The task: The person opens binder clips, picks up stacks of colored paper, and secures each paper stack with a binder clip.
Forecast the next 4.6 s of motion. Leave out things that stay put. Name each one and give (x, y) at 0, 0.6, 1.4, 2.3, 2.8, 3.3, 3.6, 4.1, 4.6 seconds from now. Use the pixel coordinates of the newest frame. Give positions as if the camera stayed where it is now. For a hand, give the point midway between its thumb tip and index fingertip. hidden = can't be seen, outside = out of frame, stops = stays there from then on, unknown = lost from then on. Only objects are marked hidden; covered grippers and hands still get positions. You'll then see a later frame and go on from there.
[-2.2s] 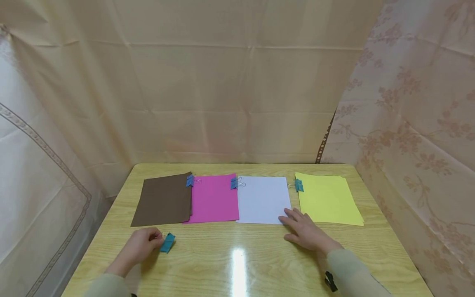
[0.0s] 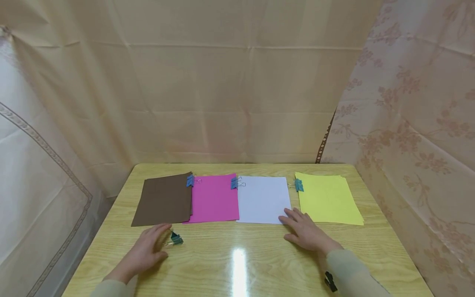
teal binder clip: (176, 238) (176, 238) (178, 239) (176, 237) (175, 237) (177, 236) (179, 235) (183, 235) (188, 235)
left hand: (170, 238) (172, 241) (174, 243) (173, 241) (171, 240) (172, 238) (174, 237) (178, 237) (182, 237)

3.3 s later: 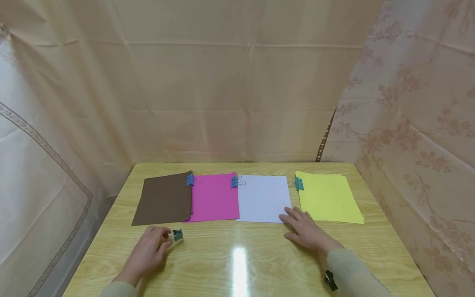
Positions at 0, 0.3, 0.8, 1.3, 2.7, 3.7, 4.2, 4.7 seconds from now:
teal binder clip: (177, 235) (179, 234) (183, 234) (188, 234) stops
left hand: (172, 237) (174, 236) (178, 236) (182, 236) stops
right hand: (283, 225) (283, 224) (285, 209) (285, 205) (279, 208) (285, 209) (287, 210) (291, 210)

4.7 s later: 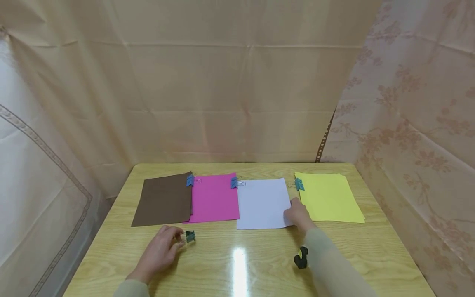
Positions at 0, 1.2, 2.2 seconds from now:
stack of white paper: (263, 203) (272, 198) hidden
right hand: (291, 210) (301, 205) unknown

